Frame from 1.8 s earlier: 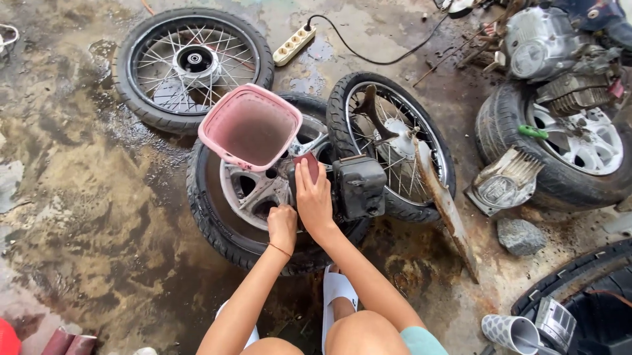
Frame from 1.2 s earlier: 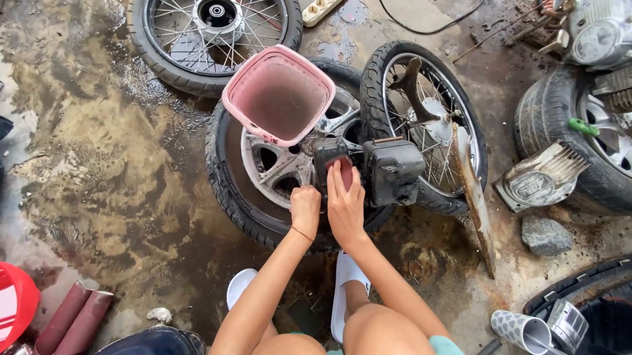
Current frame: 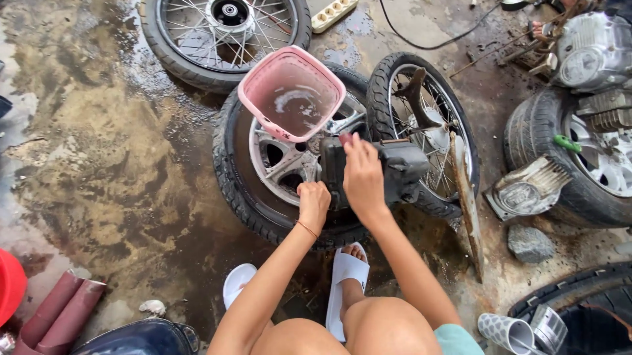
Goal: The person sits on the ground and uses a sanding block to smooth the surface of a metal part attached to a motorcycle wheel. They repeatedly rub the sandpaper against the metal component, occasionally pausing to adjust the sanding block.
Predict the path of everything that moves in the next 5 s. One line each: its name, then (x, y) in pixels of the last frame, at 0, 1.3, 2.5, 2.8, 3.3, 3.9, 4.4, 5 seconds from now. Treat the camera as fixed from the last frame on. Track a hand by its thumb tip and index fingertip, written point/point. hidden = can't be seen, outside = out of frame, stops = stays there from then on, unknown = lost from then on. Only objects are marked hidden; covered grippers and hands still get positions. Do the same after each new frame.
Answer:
reddish-brown folded sandpaper: (348, 144) (350, 174) (353, 179) (351, 150) (350, 178) (353, 181) (353, 147) (353, 155)
right hand: (351, 157)/(346, 144) (351, 190)/(341, 174) (353, 196)/(342, 179) (350, 164)/(340, 147) (351, 195)/(341, 178) (354, 200)/(342, 182) (352, 163)/(341, 144) (349, 172)/(340, 153)

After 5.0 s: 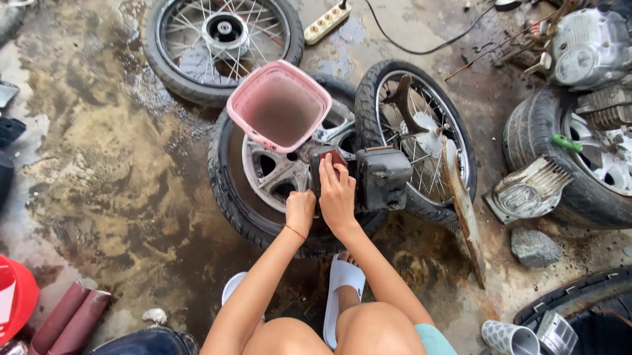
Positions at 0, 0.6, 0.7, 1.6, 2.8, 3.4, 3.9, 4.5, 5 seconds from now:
reddish-brown folded sandpaper: (335, 163) (339, 184) (336, 170) (340, 163) (336, 182) (334, 188) (332, 169) (336, 176) (333, 149)
right hand: (332, 179)/(322, 161) (338, 199)/(326, 183) (335, 185)/(323, 168) (330, 179)/(324, 157) (324, 196)/(326, 180) (323, 203)/(323, 187) (321, 184)/(320, 166) (332, 193)/(324, 174) (329, 164)/(321, 145)

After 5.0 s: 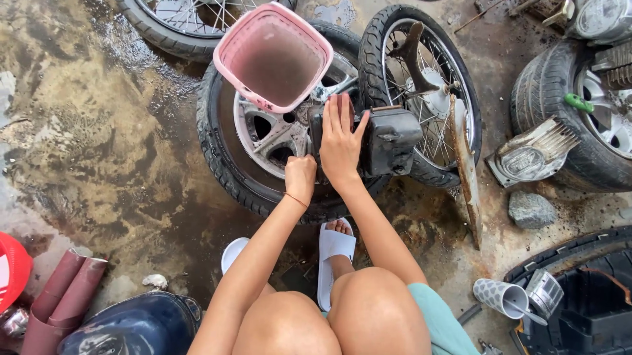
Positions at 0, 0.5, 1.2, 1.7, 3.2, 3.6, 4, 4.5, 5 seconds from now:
reddish-brown folded sandpaper: (340, 106) (332, 123) (341, 132) (341, 162) (343, 163) (335, 118) (341, 159) (339, 125) (340, 139)
right hand: (335, 124)/(326, 101) (319, 137)/(318, 116) (328, 144)/(329, 124) (329, 177)/(330, 158) (331, 175)/(328, 153) (322, 131)/(321, 109) (328, 172)/(326, 152) (323, 137)/(324, 116) (326, 150)/(323, 128)

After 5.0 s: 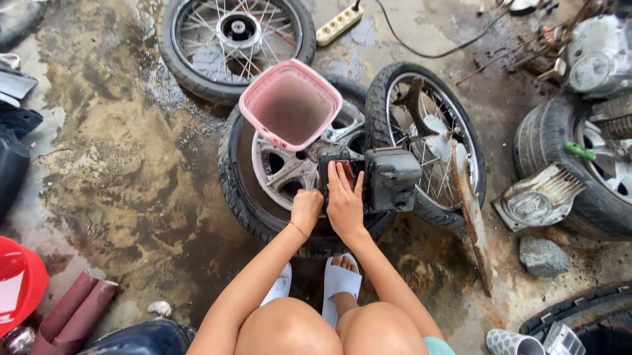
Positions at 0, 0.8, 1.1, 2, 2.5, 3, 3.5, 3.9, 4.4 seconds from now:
reddish-brown folded sandpaper: (344, 175) (346, 160) (345, 182) (345, 172) (348, 160) (346, 197) (343, 206) (342, 209) (336, 165)
right hand: (331, 184)/(329, 164) (331, 171)/(331, 151) (333, 194)/(332, 173) (334, 184)/(331, 165) (333, 173)/(334, 151) (334, 213)/(333, 192) (343, 209)/(364, 188) (342, 210)/(354, 190) (332, 165)/(339, 155)

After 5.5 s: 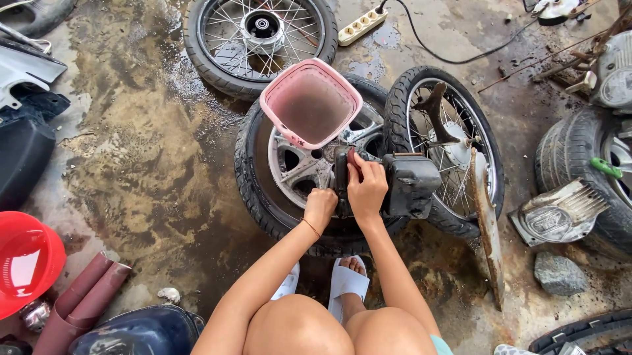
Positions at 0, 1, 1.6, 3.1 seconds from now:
reddish-brown folded sandpaper: (354, 161) (348, 173) (349, 180) (355, 167)
right hand: (349, 164)/(354, 154) (351, 180)/(351, 174) (351, 186)/(351, 183) (355, 170)/(353, 168)

